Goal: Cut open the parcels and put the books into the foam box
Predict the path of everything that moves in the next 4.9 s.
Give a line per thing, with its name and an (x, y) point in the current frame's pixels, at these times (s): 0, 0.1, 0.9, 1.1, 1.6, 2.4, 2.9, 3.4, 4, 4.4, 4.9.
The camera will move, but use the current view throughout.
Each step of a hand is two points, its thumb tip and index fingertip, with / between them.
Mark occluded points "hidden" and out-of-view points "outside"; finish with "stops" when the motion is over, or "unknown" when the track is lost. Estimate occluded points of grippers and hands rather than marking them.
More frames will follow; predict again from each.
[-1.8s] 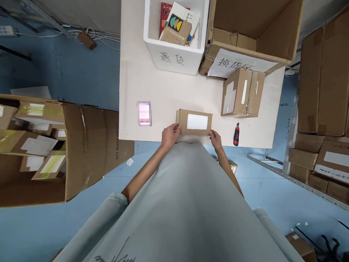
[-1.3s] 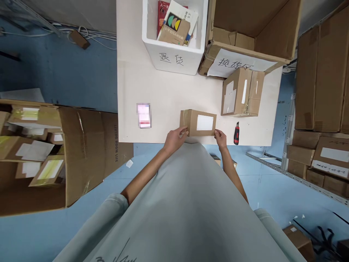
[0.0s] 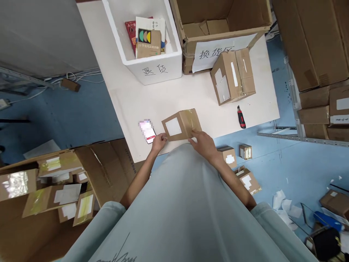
small taped cardboard parcel: (182, 125) (184, 124) (198, 117) (198, 121) (195, 117) (196, 119) (198, 121) (196, 121) (195, 121) (195, 121) (199, 120)
larger taped cardboard parcel: (233, 76) (233, 76) (233, 76) (233, 76) (231, 77) (219, 78) stops
red and black utility knife: (241, 118) (241, 118) (241, 118) (241, 118) (241, 118) (240, 113) (235, 118) (199, 123) (192, 123) (193, 123) (220, 112)
left hand: (167, 138)/(169, 134) (170, 137)/(172, 133) (179, 120)/(179, 122) (181, 121)/(180, 125) (227, 96)/(222, 94) (183, 120)/(175, 117) (187, 129)/(178, 123) (186, 130)/(184, 124) stops
right hand: (188, 139)/(188, 135) (194, 135)/(195, 132) (217, 115)/(210, 111) (215, 117)/(209, 115) (249, 86)/(246, 83) (237, 116)/(239, 112) (231, 118)/(229, 118) (199, 125)/(196, 121) (197, 124)/(191, 123) (199, 124)/(190, 123) (222, 113)/(215, 113)

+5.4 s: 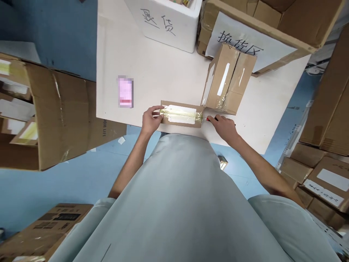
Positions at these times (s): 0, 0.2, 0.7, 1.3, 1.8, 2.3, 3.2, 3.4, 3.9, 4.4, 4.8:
small taped cardboard parcel: (182, 114) (181, 114) (179, 114) (163, 115) (160, 113) (147, 111) (150, 111) (152, 112) (151, 116) (152, 116) (153, 115)
red and black utility knife: (214, 120) (212, 120) (207, 123) (181, 123) (166, 114) (153, 112) (130, 120) (131, 123) (133, 132) (132, 129) (131, 133)
left hand: (162, 115)/(163, 108) (162, 115)/(163, 107) (175, 117)/(170, 107) (148, 114)/(149, 103) (149, 113)/(153, 105) (142, 99)/(145, 97) (142, 101)/(144, 101) (143, 101)/(145, 102) (142, 104)/(144, 105) (142, 103)/(144, 102) (142, 101)/(145, 101)
right hand: (218, 122)/(209, 119) (211, 121)/(208, 119) (204, 122)/(199, 118) (181, 123)/(180, 119) (169, 113)/(174, 108) (156, 114)/(164, 108) (132, 120)/(138, 119) (132, 125)/(138, 123) (132, 134)/(138, 133) (133, 132)/(137, 134) (131, 135)/(137, 136)

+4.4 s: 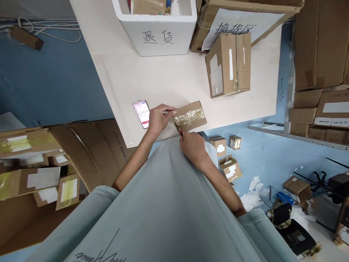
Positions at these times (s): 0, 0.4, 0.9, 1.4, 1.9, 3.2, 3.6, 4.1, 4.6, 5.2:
small taped cardboard parcel: (189, 118) (189, 117) (188, 116) (188, 117) (188, 114) (190, 115) (190, 115) (193, 115) (196, 113) (189, 121)
red and black utility knife: (182, 135) (184, 138) (181, 134) (178, 131) (210, 122) (209, 131) (212, 126) (213, 119) (218, 116) (217, 114)
left hand: (175, 111)/(176, 110) (175, 110)/(176, 109) (175, 109)/(176, 108) (175, 110)/(176, 108) (195, 115)/(200, 112) (198, 116)/(203, 116) (199, 118)/(202, 115) (203, 116)/(204, 111) (206, 113)/(205, 108) (191, 127)/(192, 117)
right hand: (184, 137)/(183, 139) (186, 140)/(185, 139) (183, 136)/(183, 135) (184, 136)/(180, 134) (209, 123)/(209, 118) (209, 131)/(210, 128) (211, 127)/(211, 122) (214, 120)/(212, 114) (213, 110)/(208, 110) (213, 108)/(212, 112)

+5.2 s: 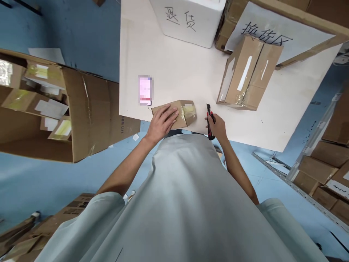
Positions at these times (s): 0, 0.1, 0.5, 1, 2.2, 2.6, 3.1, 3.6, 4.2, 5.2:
small taped cardboard parcel: (174, 115) (172, 116) (166, 119) (164, 116) (192, 111) (192, 110) (193, 110) (195, 111) (194, 111) (189, 106)
red and black utility knife: (210, 122) (207, 121) (198, 121) (196, 127) (186, 110) (186, 110) (186, 111) (193, 113) (224, 120) (215, 125)
left hand: (174, 122)/(179, 112) (171, 124)/(175, 113) (166, 128)/(167, 116) (167, 124)/(168, 115) (177, 110)/(180, 104) (176, 111)/(180, 105) (177, 110)/(180, 105) (177, 110)/(179, 104) (177, 110)/(178, 105) (189, 117)/(185, 96)
right hand: (207, 114)/(206, 118) (203, 112)/(203, 117) (194, 108)/(195, 115) (194, 115)/(195, 121) (183, 112)/(186, 109) (188, 113)/(186, 110) (191, 114)/(186, 110) (196, 116)/(193, 112) (226, 123)/(221, 120) (215, 122)/(211, 121)

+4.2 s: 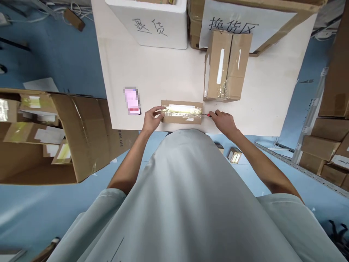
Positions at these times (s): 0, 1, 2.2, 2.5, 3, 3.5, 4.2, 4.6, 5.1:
small taped cardboard parcel: (182, 112) (174, 108) (164, 108) (163, 110) (163, 110) (165, 113) stops
red and black utility knife: (213, 115) (205, 122) (174, 121) (159, 120) (155, 117) (157, 131) (158, 130) (160, 128) (162, 125)
left hand: (165, 114)/(165, 108) (176, 118)/(169, 99) (152, 99)/(154, 97) (154, 102)/(153, 101) stops
right hand: (215, 117)/(211, 116) (204, 118)/(201, 118) (167, 122)/(173, 118) (154, 121)/(159, 116) (150, 119)/(157, 117) (153, 133)/(161, 129) (154, 134)/(162, 131) (156, 130)/(163, 125) (168, 130)/(163, 121)

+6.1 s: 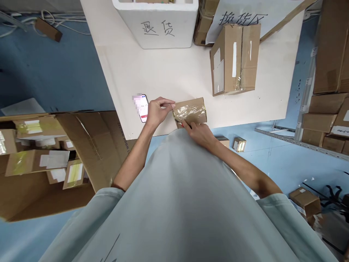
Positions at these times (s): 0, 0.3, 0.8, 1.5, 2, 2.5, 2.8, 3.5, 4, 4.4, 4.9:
red and black utility knife: (185, 125) (186, 128) (214, 121) (209, 117) (210, 117) (208, 120) (208, 118) (213, 126) (209, 120) (208, 122) (215, 121)
left hand: (175, 105)/(175, 104) (175, 105)/(175, 104) (200, 114)/(206, 112) (201, 117)/(205, 116) (200, 119)/(206, 117) (199, 118)/(205, 116) (200, 118)/(206, 114) (200, 118)/(204, 116) (200, 120)/(203, 118) stops
right hand: (191, 129)/(182, 122) (192, 130)/(183, 124) (213, 122)/(210, 118) (209, 120)/(209, 116) (211, 118)/(211, 113) (208, 120)/(210, 114) (209, 119)/(209, 112) (214, 126)/(213, 121) (211, 125)/(210, 117) (209, 127)/(211, 119) (216, 123)/(214, 118)

